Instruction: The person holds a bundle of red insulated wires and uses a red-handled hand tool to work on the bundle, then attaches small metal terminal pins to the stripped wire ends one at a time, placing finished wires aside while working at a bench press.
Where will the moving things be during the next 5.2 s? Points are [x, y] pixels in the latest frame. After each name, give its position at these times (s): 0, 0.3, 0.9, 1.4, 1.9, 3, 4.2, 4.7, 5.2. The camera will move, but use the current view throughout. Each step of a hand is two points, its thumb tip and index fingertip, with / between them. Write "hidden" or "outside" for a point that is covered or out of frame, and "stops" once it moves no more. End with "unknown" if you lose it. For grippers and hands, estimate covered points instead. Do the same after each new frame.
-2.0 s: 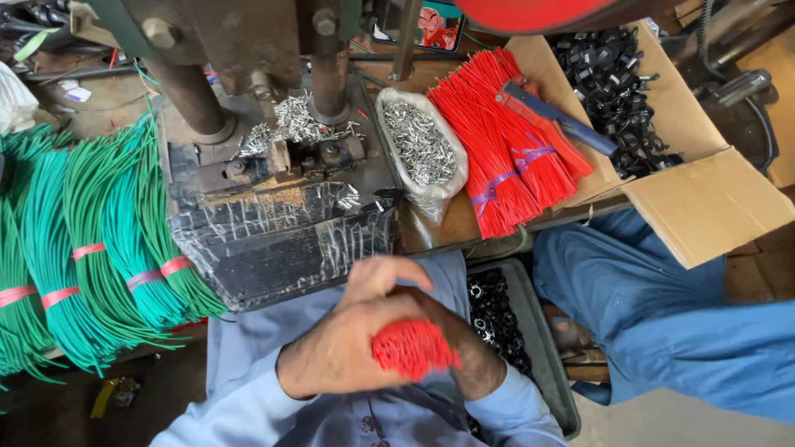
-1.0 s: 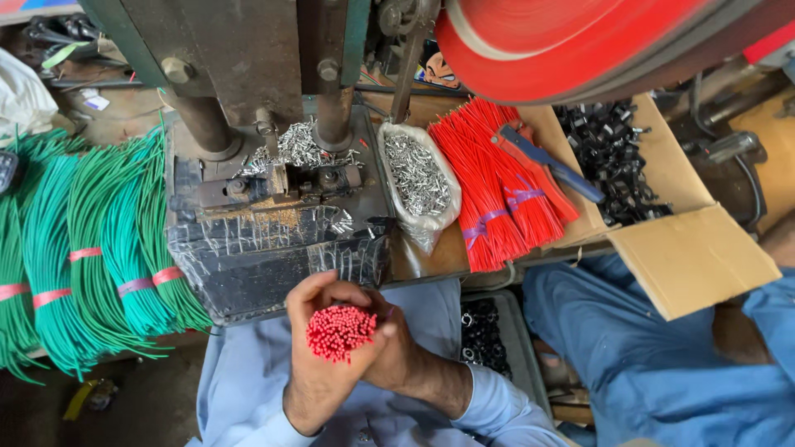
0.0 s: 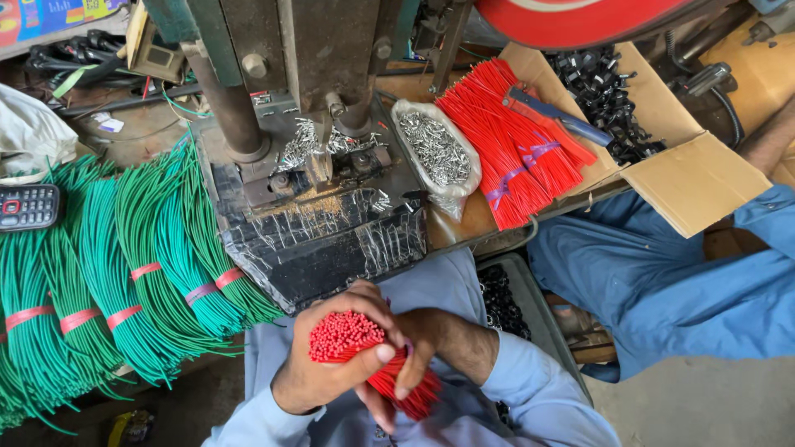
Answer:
bundle of red wires: [373, 358] [346, 312] [363, 335] [365, 338] [355, 318] [360, 289] [366, 337] [343, 290] [360, 295]
red and blue wire stripper: [551, 122] [551, 122] [551, 122] [551, 122] [551, 122] [551, 122] [552, 112] [479, 191] [365, 250]
left hand: [390, 348]/[385, 320] [357, 296]/[339, 276] [394, 337]/[383, 306] [397, 360]/[388, 264] [387, 313]/[377, 294] [380, 276]/[352, 241] [395, 350]/[395, 320] [383, 285]/[366, 265] [399, 289]/[391, 263]
right hand: [399, 393]/[371, 394] [359, 353]/[347, 327] [375, 392]/[348, 359] [389, 391]/[391, 385] [361, 357]/[346, 326] [355, 337]/[344, 292] [542, 133]/[553, 100] [502, 235]/[492, 171] [415, 264]/[386, 234]

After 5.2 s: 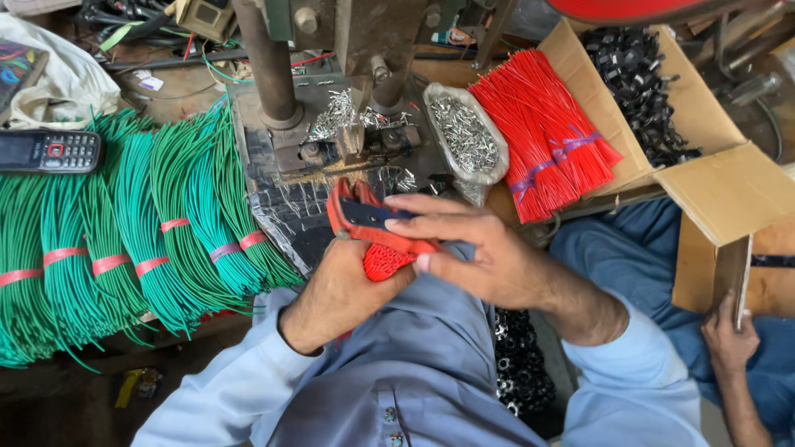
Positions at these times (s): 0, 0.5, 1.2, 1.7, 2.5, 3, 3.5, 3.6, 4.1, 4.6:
bundle of red wires: [375, 273] [383, 270] [370, 271] [358, 283] [364, 277] [365, 286] [369, 266] [374, 264] [393, 310] [373, 350]
red and blue wire stripper: [388, 226] [400, 193] [406, 204] [397, 231] [404, 223] [428, 226] [586, 113] [586, 106] [603, 121] [603, 121]
left hand: [415, 271]/[409, 245] [416, 289]/[417, 267] [419, 294]/[408, 254] [409, 280]/[413, 242] [406, 276]/[410, 234] [407, 279]/[413, 247] [403, 272]/[392, 256] [408, 272]/[397, 255] [428, 322]/[424, 291] [420, 354]/[409, 325]
right hand: [436, 245]/[411, 211] [446, 245]/[417, 215] [444, 239]/[417, 220] [444, 247]/[426, 230] [434, 240]/[413, 221] [440, 246]/[422, 231] [600, 123]/[593, 98] [585, 137]/[574, 118] [388, 342]/[355, 288] [348, 342]/[334, 284]

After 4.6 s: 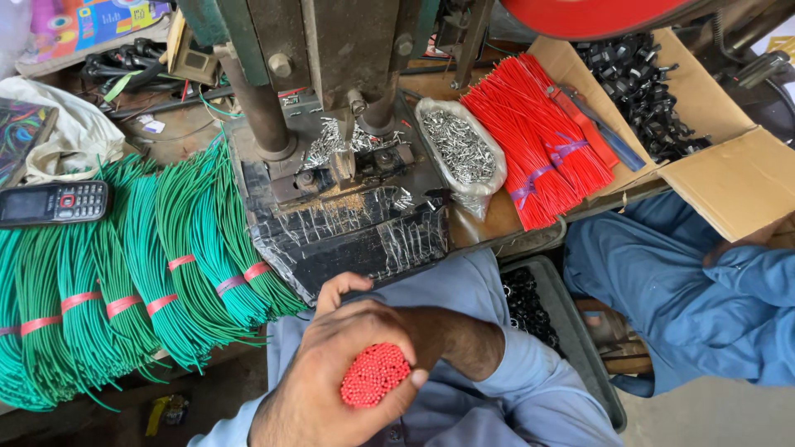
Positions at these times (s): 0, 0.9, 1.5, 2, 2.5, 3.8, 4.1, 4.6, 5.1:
bundle of red wires: [376, 375] [368, 365] [341, 299] [330, 289] [348, 299] [356, 311] [354, 298] [349, 306] [361, 299]
red and blue wire stripper: [594, 128] [594, 128] [594, 128] [594, 128] [594, 128] [602, 112] [494, 200] [344, 278] [381, 217]
left hand: [420, 380]/[406, 351] [371, 338]/[362, 315] [345, 262]/[304, 216] [308, 242]/[247, 199] [371, 304]/[365, 265] [389, 322]/[382, 294] [393, 300]/[379, 268] [390, 299]/[387, 274] [392, 300]/[388, 283]
right hand: [354, 366]/[337, 308] [402, 425]/[381, 421] [362, 357]/[351, 327] [357, 341]/[358, 309] [378, 329]/[378, 300] [596, 126]/[609, 91] [529, 249]/[525, 192] [423, 281]/[397, 253] [422, 269]/[399, 248]

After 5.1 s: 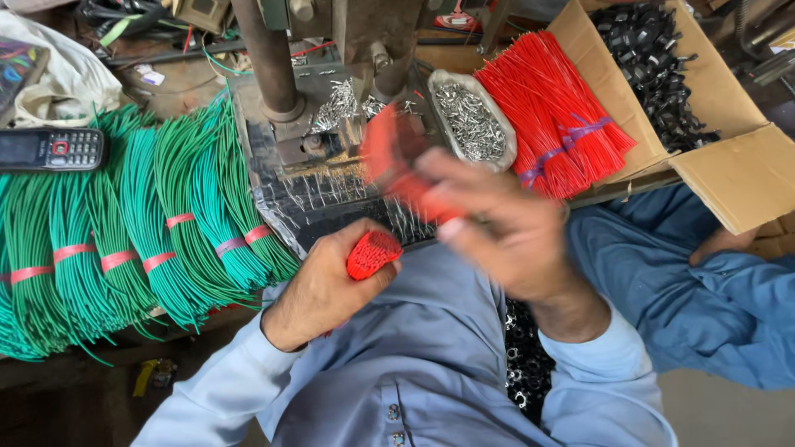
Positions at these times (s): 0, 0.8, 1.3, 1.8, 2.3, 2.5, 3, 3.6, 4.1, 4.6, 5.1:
bundle of red wires: [363, 268] [356, 282] [351, 289] [350, 286] [354, 283] [356, 285] [352, 286] [354, 273] [356, 274] [358, 280] [365, 275]
red and blue wire stripper: [407, 171] [367, 201] [375, 210] [434, 194] [426, 191] [400, 227] [388, 234] [412, 198] [396, 203] [395, 205] [407, 199]
left hand: [394, 271]/[391, 254] [399, 284]/[393, 258] [406, 292]/[405, 261] [406, 284]/[413, 245] [401, 277]/[395, 252] [399, 272]/[393, 249] [398, 278]/[403, 238] [395, 268]/[386, 239] [397, 262]/[381, 233] [401, 268]/[399, 230] [409, 263]/[397, 225]
right hand: [429, 241]/[408, 217] [421, 245]/[392, 223] [423, 257]/[397, 248] [443, 243]/[429, 230] [443, 225]/[424, 207] [429, 245]/[405, 225] [421, 248]/[395, 232] [444, 227]/[423, 211] [428, 229]/[401, 208] [425, 233]/[396, 214] [435, 226]/[407, 206]

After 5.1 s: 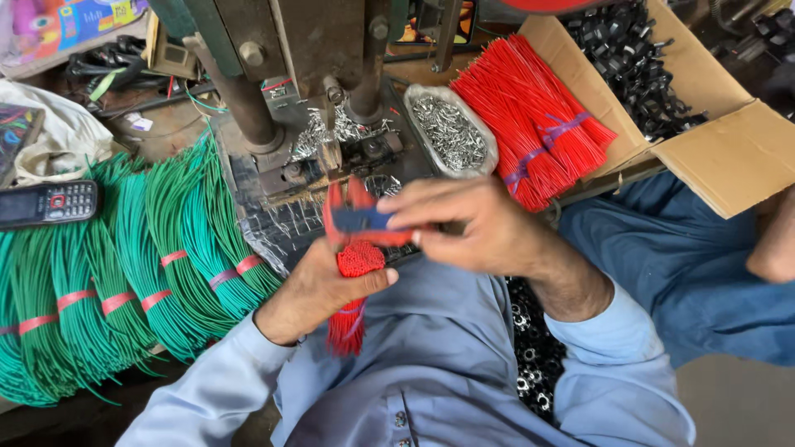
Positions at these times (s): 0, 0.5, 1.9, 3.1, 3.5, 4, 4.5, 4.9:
bundle of red wires: [353, 293] [359, 298] [295, 322] [221, 249] [217, 250] [236, 238] [227, 252] [228, 251]
red and blue wire stripper: [375, 219] [364, 233] [584, 107] stops
left hand: [394, 278]/[381, 241] [390, 283]/[386, 246] [254, 279]/[250, 274] [238, 273]/[201, 237] [303, 227]/[296, 188] [319, 231]/[305, 173] [340, 253]/[338, 207] [336, 248]/[338, 220]
right hand: [412, 240]/[381, 224] [413, 252]/[387, 244] [367, 374]/[344, 357] [330, 243]/[308, 218] [339, 239]/[312, 189] [296, 195]/[290, 149] [279, 220]/[280, 128] [298, 197]/[271, 106]

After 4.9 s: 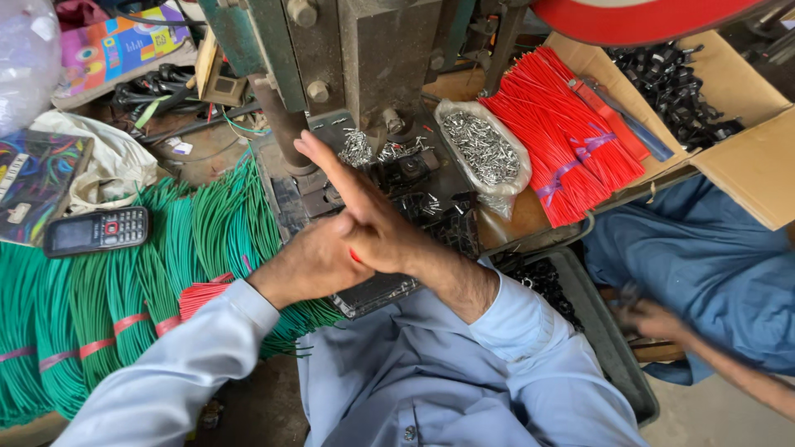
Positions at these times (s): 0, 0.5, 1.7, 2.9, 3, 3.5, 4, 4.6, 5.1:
bundle of red wires: [276, 276] [298, 272] [296, 249] [320, 215] stops
small metal terminal pin: hidden hidden [452, 217] [394, 178] [392, 179] [392, 179] [405, 195] stops
small metal terminal pin: hidden hidden hidden hidden hidden hidden hidden [438, 192] [391, 178]
left hand: [374, 267]/[375, 239] [372, 267]/[378, 248] [358, 217]/[358, 211] [365, 187]/[369, 180] stops
right hand: [353, 226]/[316, 133] [344, 246]/[348, 189] [457, 218]/[459, 213] [404, 178]/[404, 176] [404, 180]/[404, 177] [404, 179]/[404, 178] [427, 192]/[419, 186] [439, 195]/[442, 189] [403, 178]/[403, 175]

